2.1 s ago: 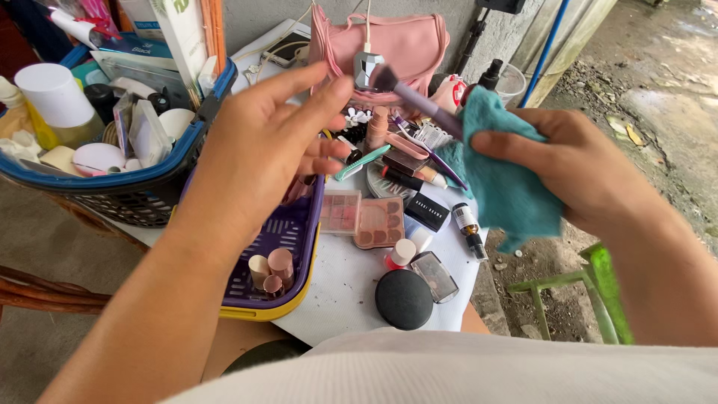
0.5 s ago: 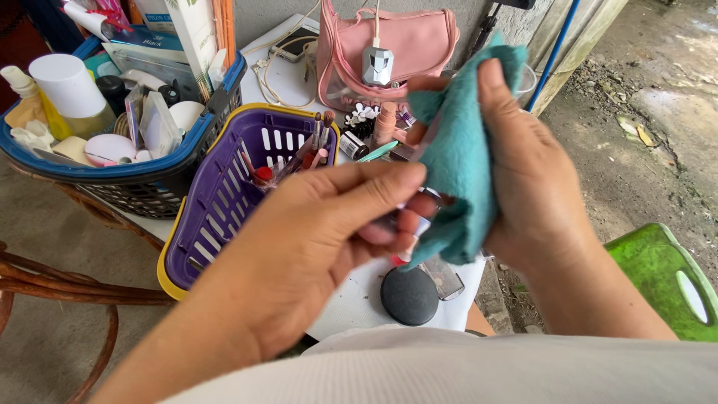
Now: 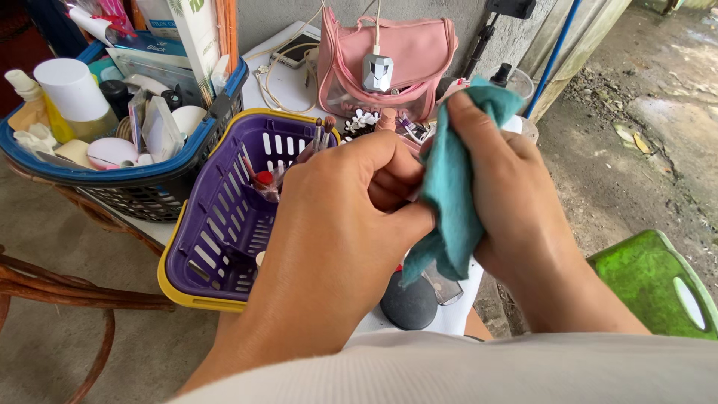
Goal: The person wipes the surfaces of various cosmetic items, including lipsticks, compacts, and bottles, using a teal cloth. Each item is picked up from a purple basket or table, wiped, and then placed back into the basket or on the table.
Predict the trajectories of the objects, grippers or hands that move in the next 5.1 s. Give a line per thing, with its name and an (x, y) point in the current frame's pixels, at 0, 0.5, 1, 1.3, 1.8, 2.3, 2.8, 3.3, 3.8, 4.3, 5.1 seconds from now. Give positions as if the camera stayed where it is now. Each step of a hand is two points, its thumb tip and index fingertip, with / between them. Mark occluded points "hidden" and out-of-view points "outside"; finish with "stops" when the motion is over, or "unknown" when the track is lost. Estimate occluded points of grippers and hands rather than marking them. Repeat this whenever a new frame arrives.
teal cleaning cloth: (452, 180) (425, 218) (409, 223) (480, 235) (457, 190) (383, 186) (478, 224) (504, 221) (456, 205) (477, 212) (480, 225)
lilac makeup brush: (385, 157) (352, 159) (348, 149) (279, 142) (298, 162) (293, 176) stops
mint green eyebrow razor: (378, 156) (378, 156) (378, 156) (378, 156) (378, 156) (386, 170) (394, 185) (426, 172) (414, 137) (455, 130) (447, 160)
left hand: (424, 204)/(410, 198) (321, 131)/(329, 134) (335, 126)/(349, 109) (286, 118)/(282, 101) (298, 188)/(296, 164) (256, 197)/(264, 173) (393, 174)/(382, 133) (393, 141)/(397, 138) (399, 136)/(406, 122) (432, 112)/(440, 91) (432, 146)/(440, 129)
right hand: (470, 108)/(439, 139) (405, 153)/(398, 190) (390, 165)/(380, 203) (467, 174)/(447, 177) (449, 143)/(444, 155) (370, 158)/(368, 154) (430, 209)/(435, 188) (475, 169)/(463, 154) (462, 162)/(451, 161) (475, 132)/(435, 150) (465, 140)/(429, 159)

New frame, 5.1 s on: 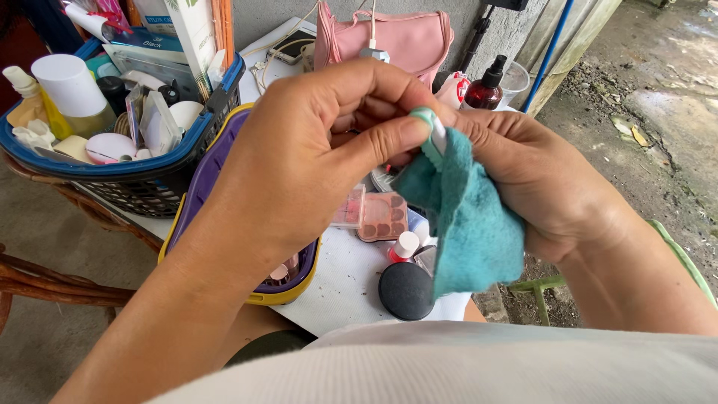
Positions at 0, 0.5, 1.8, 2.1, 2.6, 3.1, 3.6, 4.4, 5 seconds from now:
teal cleaning cloth: (471, 213) (413, 187) (422, 189) (427, 218) (403, 152) (401, 194) (430, 179) (485, 186) (430, 162)
mint green eyebrow razor: (433, 140) hidden (372, 107) (302, 125) (326, 158) (349, 191) (373, 224) (281, 121) (281, 160)
left hand: (423, 133)/(430, 117) (388, 130)/(393, 120) (392, 122)/(421, 135) (303, 102)/(344, 107) (401, 217)/(406, 203) (392, 181)/(389, 236) (390, 181)/(408, 182) (297, 140)/(282, 122) (263, 174)/(271, 160)
right hand: (456, 130)/(422, 149) (422, 161)/(389, 139) (440, 128)/(406, 141) (441, 181)/(420, 188) (394, 165)/(389, 157) (388, 200)/(395, 194) (420, 179)/(407, 153) (504, 139)/(476, 147) (423, 145)/(424, 136)

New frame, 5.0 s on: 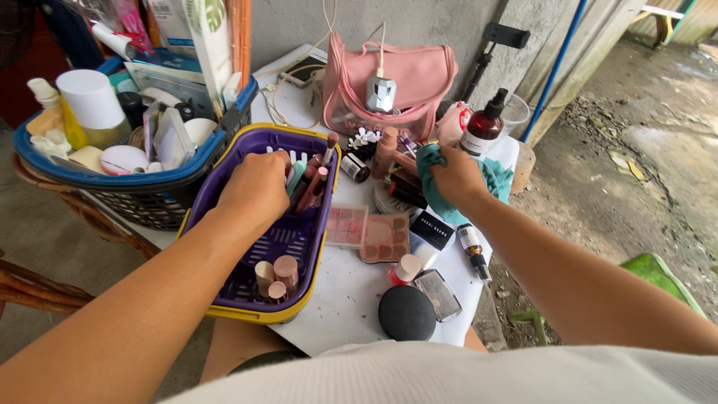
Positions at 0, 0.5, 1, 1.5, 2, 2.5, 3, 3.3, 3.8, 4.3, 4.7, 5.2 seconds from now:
teal cleaning cloth: (438, 182) (458, 172) (533, 185) (478, 180) (477, 183) (543, 245) (475, 231) (533, 182) (466, 185) (461, 212) (463, 196) (461, 204)
mint green eyebrow razor: (296, 176) (314, 173) stops
pink plastic eyelash curler: (408, 164) (416, 130) (458, 138) (442, 159) (437, 153) (472, 161) (425, 138) (396, 146) (410, 150) (425, 154) (438, 210) (426, 194)
left hand: (276, 189)/(284, 175) (319, 119)/(316, 113) (399, 140)/(410, 159) (438, 184)/(427, 164) (456, 165)/(442, 147) (418, 179)/(422, 147) (423, 169)/(445, 176) (363, 134)/(399, 151) (412, 155)/(440, 208) (405, 167)/(416, 235) (409, 146)/(434, 236) (371, 151)/(420, 205)
right hand: (431, 165)/(432, 157) (446, 161)/(456, 149) (511, 191)/(511, 152) (486, 117)/(479, 119) (468, 185)/(465, 153) (529, 195)/(499, 208) (455, 206)/(456, 205) (549, 121)/(511, 129) (434, 169)/(449, 130) (443, 183)/(442, 169) (432, 164)/(424, 167) (445, 142)/(427, 155)

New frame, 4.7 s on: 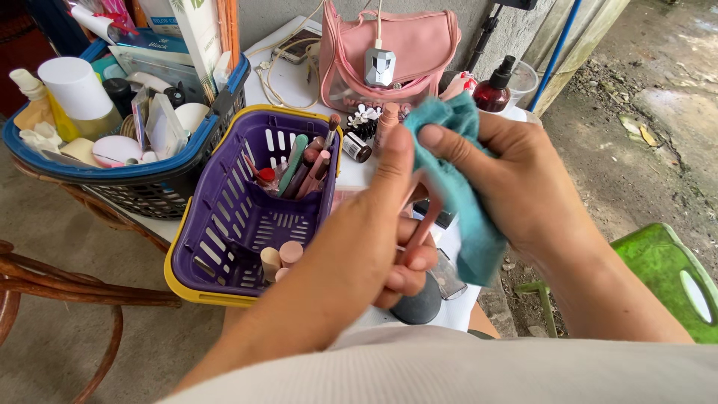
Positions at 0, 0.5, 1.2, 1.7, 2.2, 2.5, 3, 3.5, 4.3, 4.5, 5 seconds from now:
teal cleaning cloth: (460, 180) (459, 189) (443, 241) (437, 229) (477, 215) (451, 225) (484, 210) (440, 175) (442, 196) (442, 189) (470, 253)
pink plastic eyelash curler: (420, 208) (410, 187) (402, 138) (408, 125) (363, 138) (401, 175) (440, 184) (417, 201) (394, 158) (400, 156) (410, 168)
left hand: (400, 128)/(429, 223) (360, 135)/(415, 191) (417, 154)/(394, 117) (417, 167)/(400, 96) (341, 99)/(344, 100) (378, 120)/(409, 140) (417, 145)/(429, 167) (381, 127)/(385, 157) (390, 124)/(388, 145) (391, 131)/(386, 145) (412, 171)/(407, 165)
right hand: (427, 147)/(420, 150) (441, 123)/(423, 137) (408, 173)/(406, 176) (407, 165)/(418, 184) (461, 150)/(435, 158) (422, 178)/(429, 177) (460, 148)/(436, 182) (437, 193)/(422, 160) (441, 164)/(419, 145) (422, 182)/(427, 159) (441, 194)/(438, 209)

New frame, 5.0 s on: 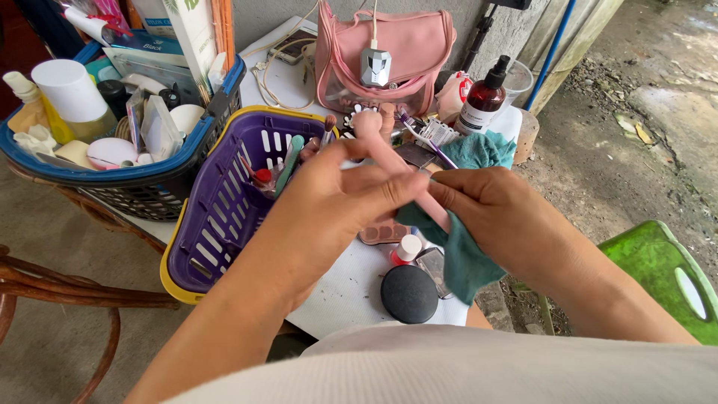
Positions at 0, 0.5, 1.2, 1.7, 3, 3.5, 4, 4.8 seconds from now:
teal cleaning cloth: (462, 252) (431, 243) (449, 201) (468, 228) (464, 170) (438, 168) (425, 203) (443, 208)
pink plastic eyelash curler: (398, 168) (372, 161) (288, 112) (283, 160) (270, 166) stops
left hand: (401, 171)/(397, 165) (390, 180)/(389, 186) (313, 128)/(303, 122) (292, 183)/(277, 161) (321, 166)/(317, 123) (305, 190)/(280, 210) (282, 211)/(257, 144) (382, 138)/(405, 148)
right hand: (433, 193)/(430, 208) (398, 220)/(395, 211) (448, 174)/(440, 165) (466, 203)/(453, 199) (447, 178)/(472, 161) (419, 161)/(431, 136) (404, 183)/(428, 169) (423, 145)/(412, 168)

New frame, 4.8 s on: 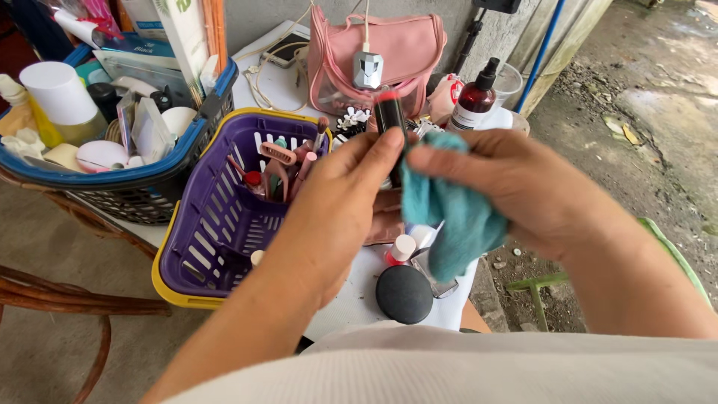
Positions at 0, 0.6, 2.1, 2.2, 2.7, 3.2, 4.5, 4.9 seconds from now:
teal cleaning cloth: (451, 208) (477, 181) (487, 171) (488, 178) (477, 188) (502, 197) (447, 195) (433, 152)
left hand: (394, 137)/(415, 147) (427, 151)/(430, 182) (413, 113)/(413, 167) (410, 124)/(414, 165) (435, 150)/(434, 154) (435, 134)/(450, 99) (441, 208)/(412, 134) (402, 169)/(414, 154)
right hand: (434, 145)/(421, 167) (471, 146)/(452, 137) (475, 187)/(449, 142) (488, 181)/(451, 141) (452, 170)/(427, 150) (485, 126)/(442, 129) (428, 164)/(426, 161) (438, 151)/(412, 124)

